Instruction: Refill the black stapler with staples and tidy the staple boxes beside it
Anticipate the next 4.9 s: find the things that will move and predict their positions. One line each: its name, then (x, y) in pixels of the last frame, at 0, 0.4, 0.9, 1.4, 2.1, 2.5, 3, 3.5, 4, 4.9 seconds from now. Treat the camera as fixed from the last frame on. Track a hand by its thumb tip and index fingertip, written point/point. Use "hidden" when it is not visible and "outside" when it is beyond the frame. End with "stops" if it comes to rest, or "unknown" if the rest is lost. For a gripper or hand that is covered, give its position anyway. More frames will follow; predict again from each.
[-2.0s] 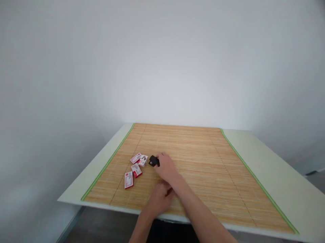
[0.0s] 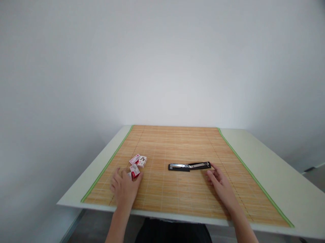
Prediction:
black stapler: (189, 167) (189, 167) (189, 167) (189, 167) (189, 167) (189, 167) (189, 167) (189, 167) (189, 167) (194, 179)
red and white staple box: (135, 171) (151, 175) (183, 191) (185, 190) (181, 190) (178, 190) (185, 190) stops
left hand: (139, 173)/(130, 168) (150, 182)/(149, 174) (177, 198)/(177, 187) (179, 197)/(178, 186) (178, 197)/(176, 187) (178, 198)/(176, 187) (178, 198)/(176, 186) (177, 196)/(176, 187) (173, 173)/(170, 162) (178, 185)/(178, 177)

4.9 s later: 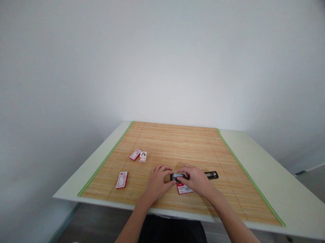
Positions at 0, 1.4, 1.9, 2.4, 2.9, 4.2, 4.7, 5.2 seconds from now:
black stapler: (193, 177) (179, 175) (196, 178) (191, 182) (185, 181) stops
red and white staple box: (185, 189) (185, 189) (185, 190) (175, 185) (178, 187) (177, 187) hidden hidden
red and white staple box: (122, 180) (122, 180) (122, 180) (122, 180) (122, 180) (135, 177) (176, 185) (178, 186)
left hand: (176, 182)/(177, 174) (176, 182)/(176, 175) (185, 195)/(187, 176) (176, 203)/(177, 177) (183, 203)/(181, 181) (136, 185)/(138, 170) (177, 197)/(181, 177) (181, 200)/(180, 175)
right hand: (180, 177)/(179, 175) (179, 179)/(179, 176) (193, 170)/(192, 162) (192, 172)/(189, 166) (186, 171)/(183, 166) (192, 171)/(187, 167) (188, 173)/(186, 168) (188, 173)/(187, 169)

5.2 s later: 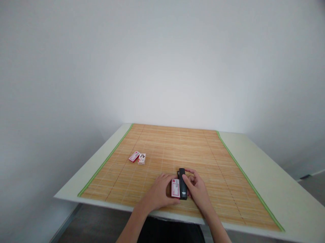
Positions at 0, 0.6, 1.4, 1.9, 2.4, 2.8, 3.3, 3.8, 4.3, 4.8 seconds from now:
black stapler: (183, 184) (183, 184) (183, 184) (183, 184) (183, 184) (183, 184) (183, 184) (186, 184) (217, 176) (223, 175)
red and white staple box: (134, 157) (134, 159) (175, 187) (176, 187) (176, 188) (176, 188) (176, 188) (181, 188) (213, 181) (218, 179)
small white staple box: (142, 159) (142, 159) (142, 159) (142, 159) (153, 162) (174, 170) (174, 172) (178, 173) (207, 167) (213, 166)
left hand: (178, 203)/(178, 178) (133, 165)/(139, 155) (177, 201)/(179, 181) (176, 194)/(174, 170) (153, 156)/(153, 157) (172, 164)/(173, 166) (171, 175)/(171, 168) (178, 179)/(176, 171) (213, 180)/(209, 165) (215, 177)/(217, 167)

